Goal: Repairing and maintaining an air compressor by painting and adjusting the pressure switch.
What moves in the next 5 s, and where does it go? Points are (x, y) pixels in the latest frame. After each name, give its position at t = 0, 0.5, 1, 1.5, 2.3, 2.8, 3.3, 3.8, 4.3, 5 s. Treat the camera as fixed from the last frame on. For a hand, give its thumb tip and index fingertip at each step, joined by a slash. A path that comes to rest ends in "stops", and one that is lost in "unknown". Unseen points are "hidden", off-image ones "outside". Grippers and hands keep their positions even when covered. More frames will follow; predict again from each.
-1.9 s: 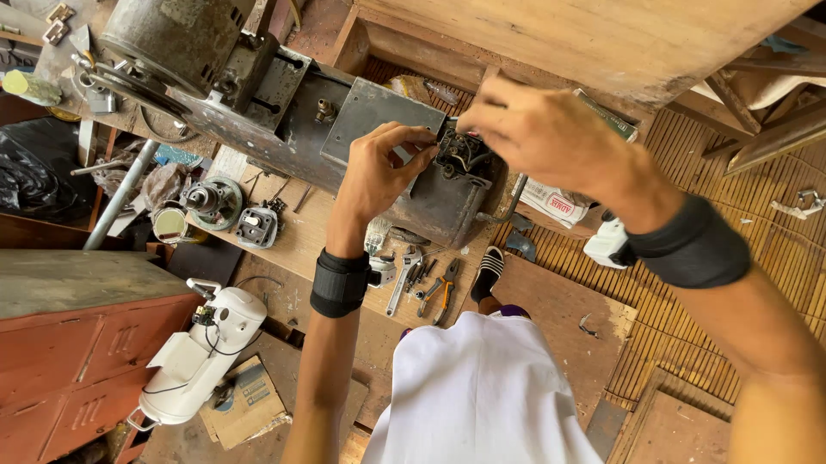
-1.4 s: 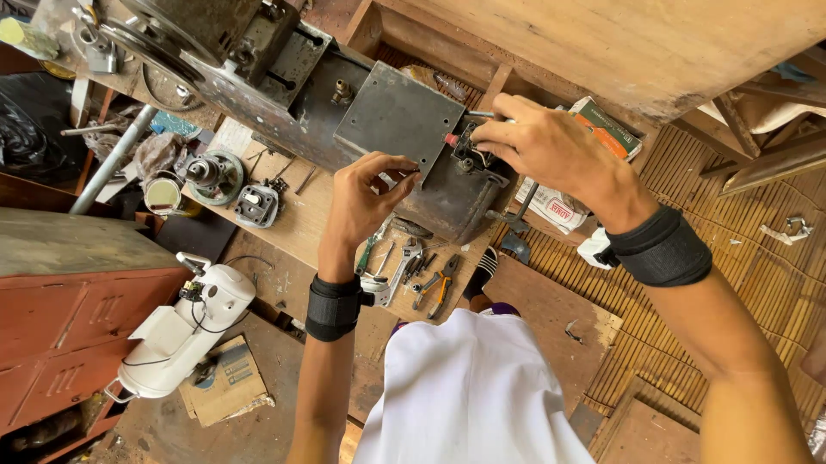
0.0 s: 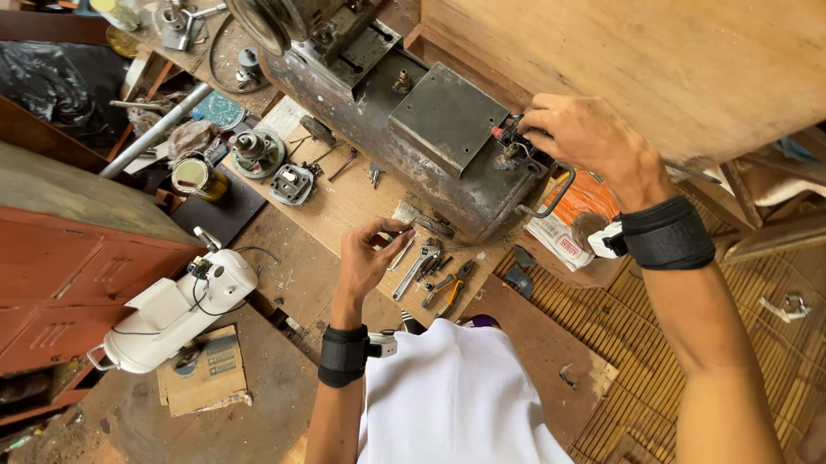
blue-handled screwdriver: hidden (557, 119) (553, 249) (546, 260) (508, 251) (596, 191) (621, 206) (616, 178) hidden hidden
dark power cable with bare wire ends: (554, 116) (554, 116) (554, 116) (554, 116) (554, 116) (554, 116) (554, 116) (593, 91) (594, 109) (609, 115)
small metal screw: hidden hidden (513, 256) (509, 256) (473, 234) hidden hidden hidden hidden hidden
left hand: (409, 234)/(407, 228) (430, 250)/(426, 244) (501, 263)/(502, 250) (503, 263)/(502, 251) (466, 243)/(467, 229) (423, 245)/(426, 240) (424, 279)/(429, 275) (432, 283)/(439, 280) (432, 262)/(434, 257) (583, 187)/(579, 137)
right hand: (526, 138)/(526, 129) (539, 116)/(545, 110) (523, 241)/(525, 234) (515, 254)/(516, 250) (482, 240)/(479, 230) (580, 164)/(589, 156) (603, 190)/(608, 167) (590, 165)/(591, 141) (606, 154)/(592, 141) (588, 166)/(581, 146)

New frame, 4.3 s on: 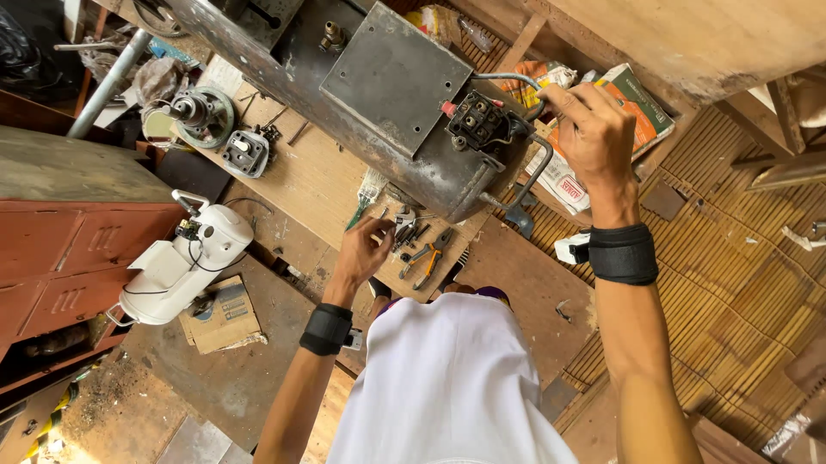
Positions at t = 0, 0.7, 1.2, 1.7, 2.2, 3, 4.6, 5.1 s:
blue-handled screwdriver: hidden hidden hidden (604, 112) (723, 119) (598, 47) (563, 21) (560, 17)
dark power cable with bare wire ends: (519, 77) (540, 81) (551, 87) (558, 86) stops
left hand: (392, 233)/(395, 226) (530, 156)/(519, 100) (507, 155)/(515, 104) (508, 156)/(510, 93) (521, 165)/(504, 86) (504, 95)/(510, 63) (513, 94)/(512, 66) (517, 89)/(514, 61)
right hand: (565, 104)/(547, 91) (542, 123)/(530, 103) (572, 93)/(588, 93) (582, 95)/(585, 88) (801, 63)/outside outside (558, 46)/outside unknown

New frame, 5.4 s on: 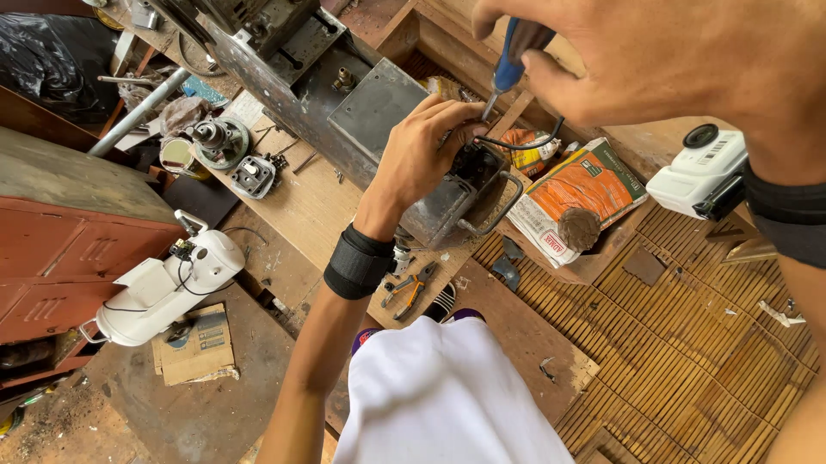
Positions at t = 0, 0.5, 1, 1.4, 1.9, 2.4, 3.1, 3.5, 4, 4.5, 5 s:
blue-handled screwdriver: (507, 72) (503, 62) (500, 67) (493, 77) (501, 77) (513, 81) (590, 115) (615, 87) (541, 121) (501, 140) (467, 213)
left hand: (482, 132)/(483, 106) (488, 135)/(474, 111) (488, 135)/(474, 108) (489, 134)/(479, 109) (469, 155)/(466, 135) (471, 155)/(462, 140) (461, 167)/(461, 157) (444, 174)/(445, 158) (391, 199)/(390, 185) (380, 210)/(377, 194) (415, 221)/(410, 183)
right hand: (517, 62)/(539, 30) (484, 76)/(540, 25) (482, 80)/(515, 26) (488, 78)/(510, 32) (490, 87)/(499, 43) (522, 86)/(506, 54) (601, 104)/(621, 52) (632, 39)/(651, 0) (484, 138)/(486, 126) (468, 136)/(472, 127) (438, 201)/(441, 190)

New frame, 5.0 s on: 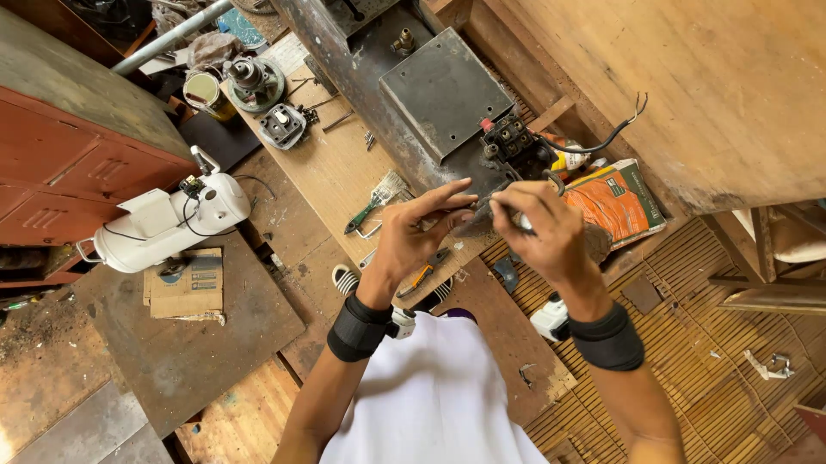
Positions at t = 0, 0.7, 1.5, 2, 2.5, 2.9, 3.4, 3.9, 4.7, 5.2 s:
blue-handled screwdriver: (521, 222) (440, 255) (435, 317) (542, 381) (572, 367) (559, 333) (664, 279) (600, 155) (594, 157) (590, 138)
small metal screw: (475, 206) (410, 228) hidden hidden hidden hidden hidden hidden hidden hidden
left hand: (461, 218)/(467, 178) (397, 236)/(403, 203) (366, 260)/(369, 252) (391, 270)/(396, 264) (400, 266)/(406, 261) (400, 256)/(402, 252) (388, 246)/(390, 244) (414, 208)/(418, 197) (523, 183)/(525, 169) (525, 185)/(511, 172)
right hand: (493, 203)/(501, 193) (413, 235)/(416, 228) (425, 305)/(424, 275) (532, 358)/(559, 365) (576, 349)/(607, 346) (577, 307)/(607, 308) (686, 301)/(676, 288) (643, 141)/(729, 121) (598, 117)/(642, 90) (552, 157)/(552, 109)

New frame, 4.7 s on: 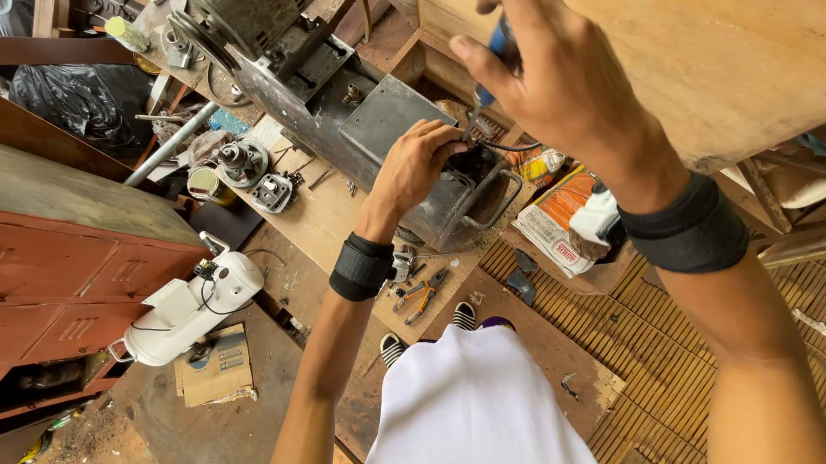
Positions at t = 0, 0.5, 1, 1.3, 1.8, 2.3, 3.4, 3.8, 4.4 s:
blue-handled screwdriver: (488, 88) (462, 63) (466, 75) (466, 76) (471, 64) (482, 73) (475, 70) (509, 72) (583, 97)
left hand: (464, 148)/(465, 136) (467, 149)/(452, 142) (472, 147)/(459, 126) (473, 146)/(459, 132) (466, 139)/(460, 127) (469, 141)/(461, 129) (474, 144)/(457, 128) (460, 174)/(453, 161) (453, 167)/(445, 163)
right hand: (475, 49)/(504, 15) (433, 88)/(423, 48) (451, 70)/(453, 27) (432, 91)/(450, 34) (462, 72)/(452, 53) (449, 104)/(455, 52) (458, 108)/(445, 44) (489, 94)/(483, 15) (579, 89)/(611, 27)

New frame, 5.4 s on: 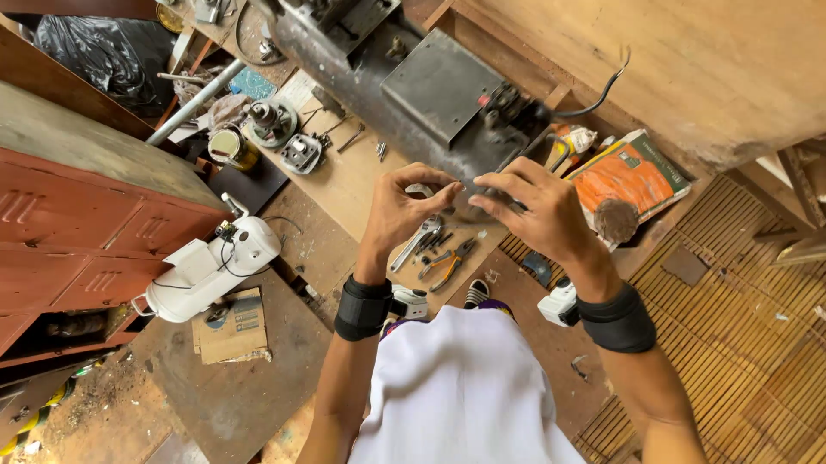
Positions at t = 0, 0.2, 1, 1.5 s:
blue-handled screwdriver: (506, 201) (466, 240) (432, 340) (450, 393)
small metal screw: (461, 186) (429, 218) (399, 309) (412, 364)
left hand: (454, 190)/(452, 186) (427, 219)/(426, 213) (395, 312)/(401, 307) (406, 362)/(409, 355)
right hand: (476, 203)/(481, 183) (434, 232)/(436, 217) (401, 319)/(408, 310) (413, 372)/(417, 364)

